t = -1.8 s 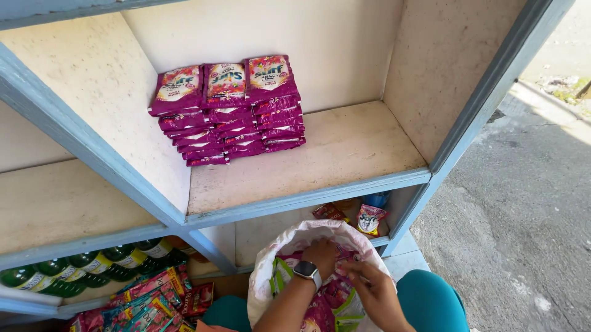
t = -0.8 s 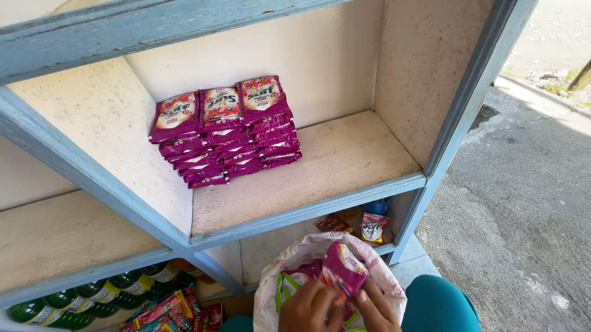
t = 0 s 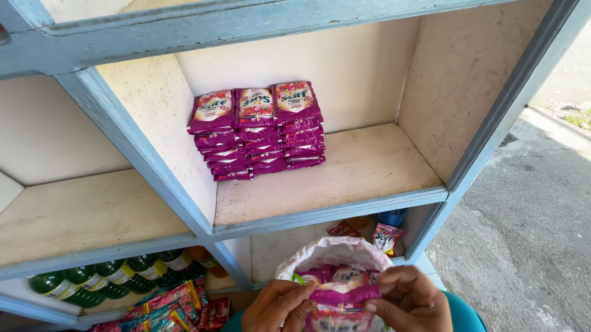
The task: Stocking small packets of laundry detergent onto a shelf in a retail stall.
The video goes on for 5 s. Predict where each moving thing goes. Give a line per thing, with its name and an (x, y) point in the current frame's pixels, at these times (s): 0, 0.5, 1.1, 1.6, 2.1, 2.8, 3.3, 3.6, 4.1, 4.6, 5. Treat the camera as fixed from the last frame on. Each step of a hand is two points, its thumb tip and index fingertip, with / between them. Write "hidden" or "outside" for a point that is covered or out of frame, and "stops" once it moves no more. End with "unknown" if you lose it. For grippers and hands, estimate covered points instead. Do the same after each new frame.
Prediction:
purple Surf detergent packet: (342, 309) (333, 317) (339, 309) (348, 252) (365, 308) (350, 304) (313, 226) (250, 114) (211, 87) (211, 93) (199, 100)
left hand: (313, 298)/(311, 283) (313, 295)/(309, 289) (341, 318)/(324, 275) (352, 275)/(343, 228) (350, 327)/(357, 278) (341, 315)/(337, 270) (302, 241)/(302, 215) (234, 146)/(212, 128) (213, 125)/(217, 121) (215, 126)/(218, 120) (209, 131)/(212, 118)
right hand: (372, 303)/(380, 274) (363, 290)/(363, 283) (392, 265)/(388, 256) (377, 309)/(361, 313) (370, 329)/(350, 319) (374, 306)/(361, 292) (331, 256)/(328, 227) (262, 120)/(257, 90) (216, 83)/(216, 65) (215, 95)/(221, 75) (225, 120)/(230, 94)

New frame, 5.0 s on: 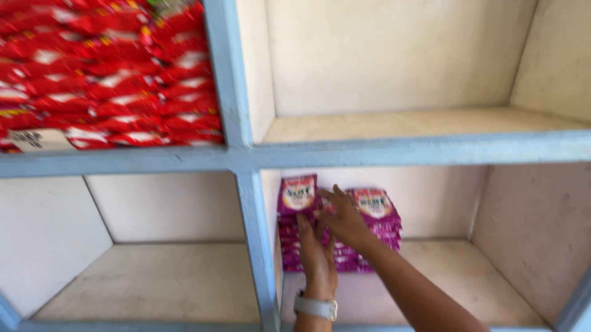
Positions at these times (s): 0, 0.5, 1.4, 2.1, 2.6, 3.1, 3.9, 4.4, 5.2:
left hand: (304, 223)/(303, 212) outside outside outside outside outside outside outside outside
right hand: (316, 216)/(322, 194) outside outside outside outside outside outside outside outside

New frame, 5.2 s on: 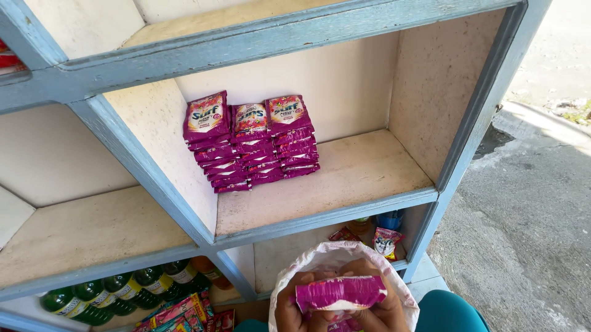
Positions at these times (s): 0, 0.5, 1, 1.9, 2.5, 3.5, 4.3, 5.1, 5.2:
purple Surf detergent packet: (340, 294) (337, 299) (333, 272) (238, 101) (231, 105) (245, 105) (246, 115) stops
left hand: (326, 310)/(310, 277) (337, 296)/(334, 277) (329, 284)/(325, 256) (241, 129)/(216, 127) (242, 131)/(236, 119) (253, 103)/(247, 89) (326, 197)/(325, 186) (361, 316)/(354, 309) (365, 318)/(360, 309)
right hand: (343, 302)/(343, 280) (343, 300)/(356, 271) (353, 297)/(345, 268) (247, 108)/(245, 86) (229, 103)/(231, 90) (271, 112)/(272, 102) (361, 255)/(353, 235) (377, 326)/(371, 311) (375, 331)/(371, 309)

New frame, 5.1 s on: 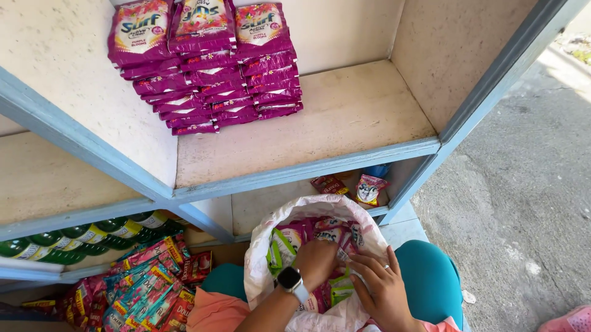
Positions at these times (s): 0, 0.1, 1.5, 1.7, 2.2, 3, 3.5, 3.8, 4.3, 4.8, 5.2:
purple Surf detergent packet: hidden hidden (323, 264) (326, 256) (328, 268) (318, 286) (319, 276) (321, 246) (309, 60) outside (245, 7)
left hand: (337, 263)/(331, 257) (342, 269)/(338, 261) (325, 285)/(311, 247) (324, 270)/(321, 250) (311, 271)/(315, 257) (307, 268)/(301, 257) (309, 268)/(309, 247) (305, 251)/(306, 232) (228, 6)/outside outside (214, 2)/outside
right hand: (354, 277)/(349, 262) (352, 282)/(350, 261) (329, 257)/(332, 241) (343, 249)/(349, 235) (346, 253)/(319, 252) (325, 270)/(315, 264) (331, 273)/(340, 250) (330, 259)/(335, 224) (330, 66)/(332, 11) outside outside

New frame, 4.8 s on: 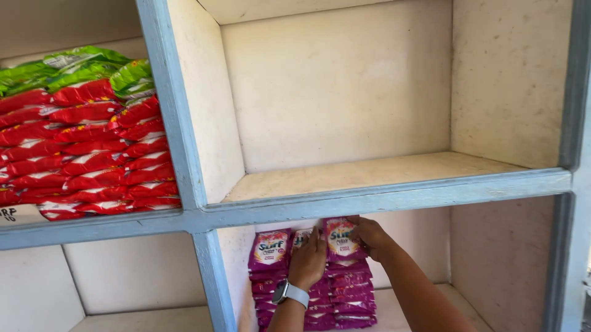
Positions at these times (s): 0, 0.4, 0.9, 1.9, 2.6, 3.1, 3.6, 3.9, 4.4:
purple Surf detergent packet: (344, 239) (341, 242) (343, 246) (351, 252) stops
left hand: (322, 240)/(316, 227) (327, 242)/(325, 237) (329, 245)/(328, 237) outside outside outside outside outside outside
right hand: (351, 233)/(345, 218) (344, 237)/(339, 227) (365, 230)/(350, 230) outside outside outside outside outside outside

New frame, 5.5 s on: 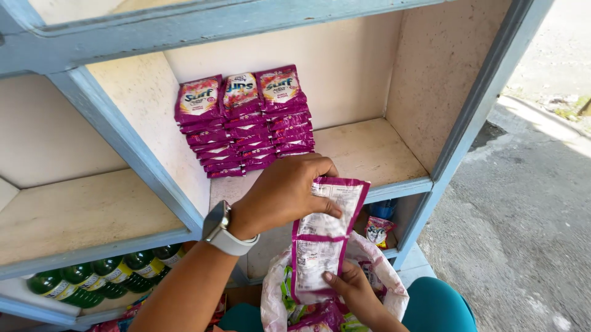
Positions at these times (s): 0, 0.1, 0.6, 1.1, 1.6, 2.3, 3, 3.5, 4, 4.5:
purple Surf detergent packet: (322, 240) (319, 244) (325, 263) (332, 270) (318, 287) (314, 265) (268, 194) (196, 77) (185, 81) (178, 87)
left hand: (341, 220)/(331, 182) (339, 215)/(326, 187) (319, 305)/(315, 279) (330, 261)/(332, 227) (319, 275)/(324, 254) (313, 282)/(300, 245) (264, 195)/(251, 166) (178, 127)/(178, 118) (188, 118)/(187, 117) (188, 116)/(190, 114)
right hand: (325, 275)/(316, 267) (328, 276)/(317, 269) (334, 277)/(332, 256) (351, 304)/(340, 266) (343, 289)/(327, 285) (329, 268)/(322, 241) (280, 220)/(268, 180) (202, 80)/(198, 54) (193, 92)/(185, 68) (173, 85)/(176, 72)

